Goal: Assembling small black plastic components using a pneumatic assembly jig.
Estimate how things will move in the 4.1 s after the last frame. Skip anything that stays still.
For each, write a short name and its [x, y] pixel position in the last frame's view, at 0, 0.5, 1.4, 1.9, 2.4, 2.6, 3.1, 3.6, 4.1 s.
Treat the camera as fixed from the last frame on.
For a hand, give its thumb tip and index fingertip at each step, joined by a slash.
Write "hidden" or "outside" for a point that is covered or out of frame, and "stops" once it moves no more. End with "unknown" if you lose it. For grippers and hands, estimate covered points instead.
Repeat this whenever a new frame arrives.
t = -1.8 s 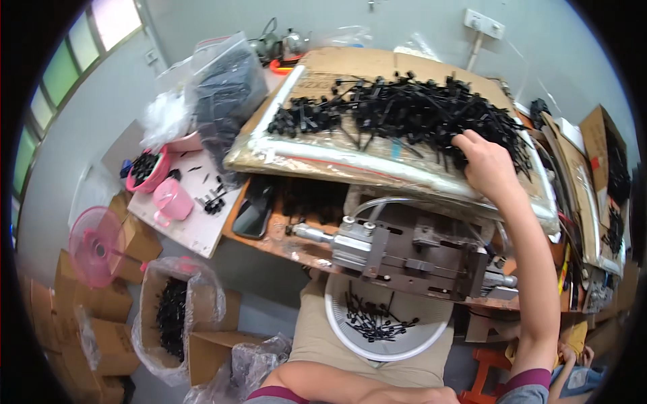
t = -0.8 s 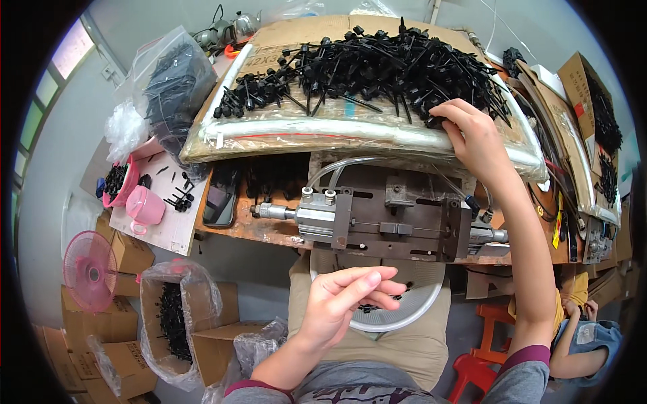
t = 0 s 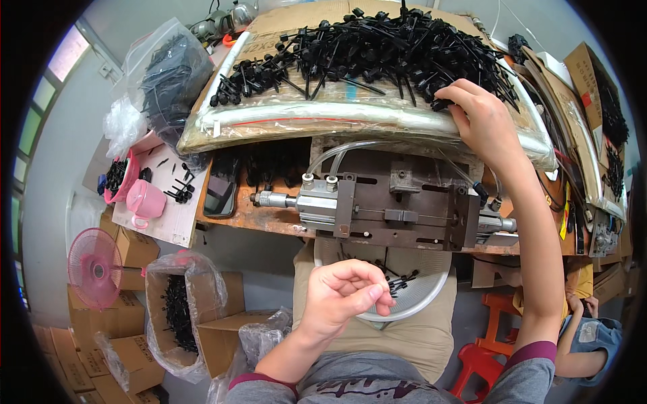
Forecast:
left hand: [377, 286]/[382, 284] [374, 284]/[392, 272] [384, 300]/[399, 286] [387, 302]/[401, 287] [388, 303]/[399, 280] [388, 304]/[400, 284] [391, 307]/[401, 286] [390, 311]/[402, 294] [391, 315]/[404, 293]
right hand: [454, 103]/[445, 95] [461, 103]/[448, 88] [408, 289]/[401, 274] [407, 291]/[404, 277] [407, 297]/[412, 288] [407, 297]/[412, 287] [408, 297]/[413, 286] [406, 297]/[411, 293] [405, 296]/[414, 300]

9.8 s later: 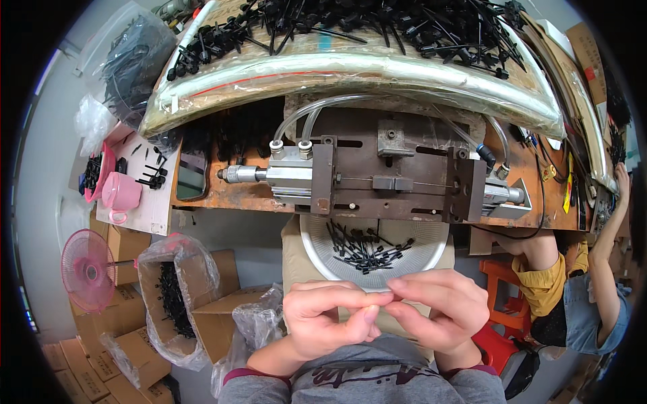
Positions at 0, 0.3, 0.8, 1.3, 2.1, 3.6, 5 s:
black plastic stem part: hidden hidden hidden hidden [484, 63] [393, 177] hidden
black plastic stem part: hidden hidden hidden hidden [494, 31] [473, 250] [391, 173]
left hand: [377, 308]/[388, 292] [379, 307]/[386, 300] [378, 307]/[386, 294] [379, 307]/[371, 306] [372, 307]/[355, 265] [386, 234]/[391, 219] [451, 65]/[447, 45]
right hand: [387, 305]/[397, 285] [393, 300]/[395, 286] [393, 299]/[394, 285] [487, 141]/[488, 123] [477, 52]/[479, 56] [472, 269]/[468, 227] [387, 234]/[395, 223]

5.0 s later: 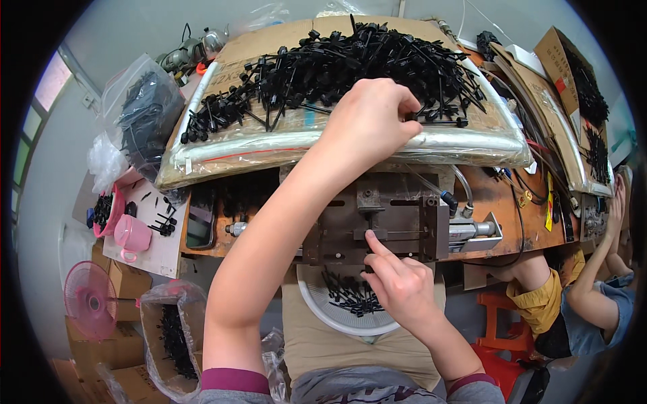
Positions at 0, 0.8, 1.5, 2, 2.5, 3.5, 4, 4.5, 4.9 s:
black plastic stem part: [410, 114] [366, 227] [370, 224] [370, 223] [369, 245] hidden hidden hidden hidden
bunch of black plastic stem parts: hidden hidden [383, 109] [416, 67] [454, 103] [347, 268] [324, 266] [310, 258] [336, 272]
black plastic stem part: hidden hidden hidden hidden hidden [387, 266] [371, 226] [370, 233] [368, 264]
left hand: [412, 126]/[409, 107] [365, 280]/[365, 263] [369, 276]/[371, 261] [370, 274]/[371, 265] [387, 296]/[383, 267] [346, 275]/[356, 265] [322, 274]/[334, 284] [312, 269]/[331, 275] [334, 276]/[346, 280]
right hand: [369, 276]/[375, 266] [395, 98]/[386, 94] [401, 108]/[374, 99] [405, 62]/[402, 53] [427, 114]/[428, 100] [380, 290]/[385, 275] [379, 275]/[376, 265] [377, 285]/[372, 269] [375, 303]/[373, 288]

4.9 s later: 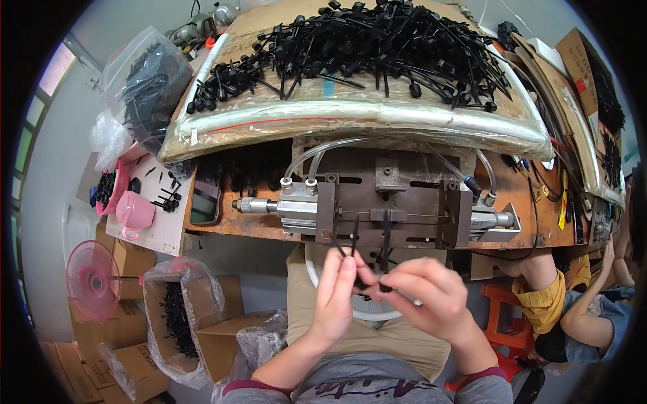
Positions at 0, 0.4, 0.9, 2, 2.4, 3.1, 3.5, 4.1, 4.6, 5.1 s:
bunch of black plastic stem parts: [351, 255] [338, 249] [346, 264] hidden hidden hidden hidden hidden hidden hidden
black plastic stem part: [384, 286] [389, 210] [388, 221] hidden hidden hidden hidden hidden hidden hidden
black plastic stem part: hidden hidden hidden [359, 252] [385, 212] [389, 206] [389, 209] [389, 211] [391, 210] [389, 230]
bunch of black plastic stem parts: hidden hidden hidden hidden hidden [431, 55] [465, 92] [459, 230] [455, 249] [440, 259]
left hand: [348, 259]/[360, 264] [332, 258]/[350, 271] [312, 261]/[366, 261] [364, 294]/[358, 267] [385, 270]/[385, 253] [385, 260]/[387, 247] [396, 263]/[395, 237] [380, 268]/[388, 252] [380, 260]/[388, 245] [406, 298]/[416, 279]
right hand: [390, 290]/[390, 274] [391, 262]/[392, 249] [381, 277]/[384, 262] [392, 260]/[396, 242] [423, 83]/[436, 70] [430, 68]/[438, 64] [456, 85]/[453, 89] [441, 237]/[438, 234] [442, 250]/[437, 244] [424, 261]/[413, 259]

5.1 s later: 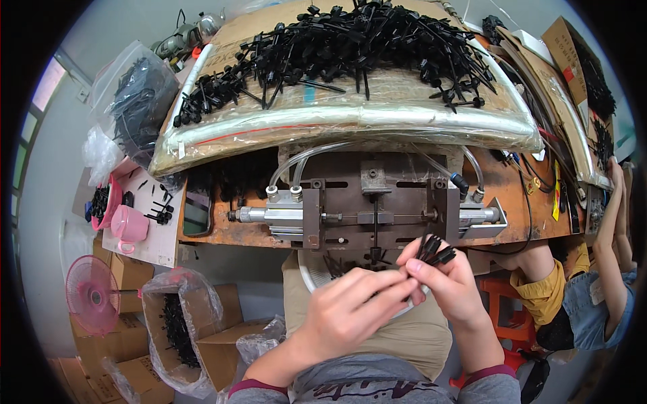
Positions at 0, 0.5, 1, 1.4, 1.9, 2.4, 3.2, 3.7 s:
bunch of black plastic stem parts: [429, 259] [432, 262] [438, 281] [420, 261] [468, 279] [433, 267] [444, 257] [418, 279]
black plastic stem part: hidden [375, 215] [376, 209] [376, 231] hidden hidden hidden hidden
black plastic stem part: hidden hidden hidden [397, 293] [377, 209] [376, 233] hidden hidden
left hand: [396, 298]/[404, 279] [373, 267]/[376, 253] [374, 264]/[377, 248] [396, 305]/[400, 279] [373, 263]/[376, 249] [406, 310]/[410, 277] [372, 267]/[375, 254] [376, 268]/[378, 253]
right hand: [412, 261]/[401, 260] [417, 265]/[411, 252] [424, 267]/[422, 251] [412, 262]/[407, 243] [437, 261]/[445, 245] [418, 273]/[421, 254] [429, 260]/[439, 246] [409, 270]/[419, 272]

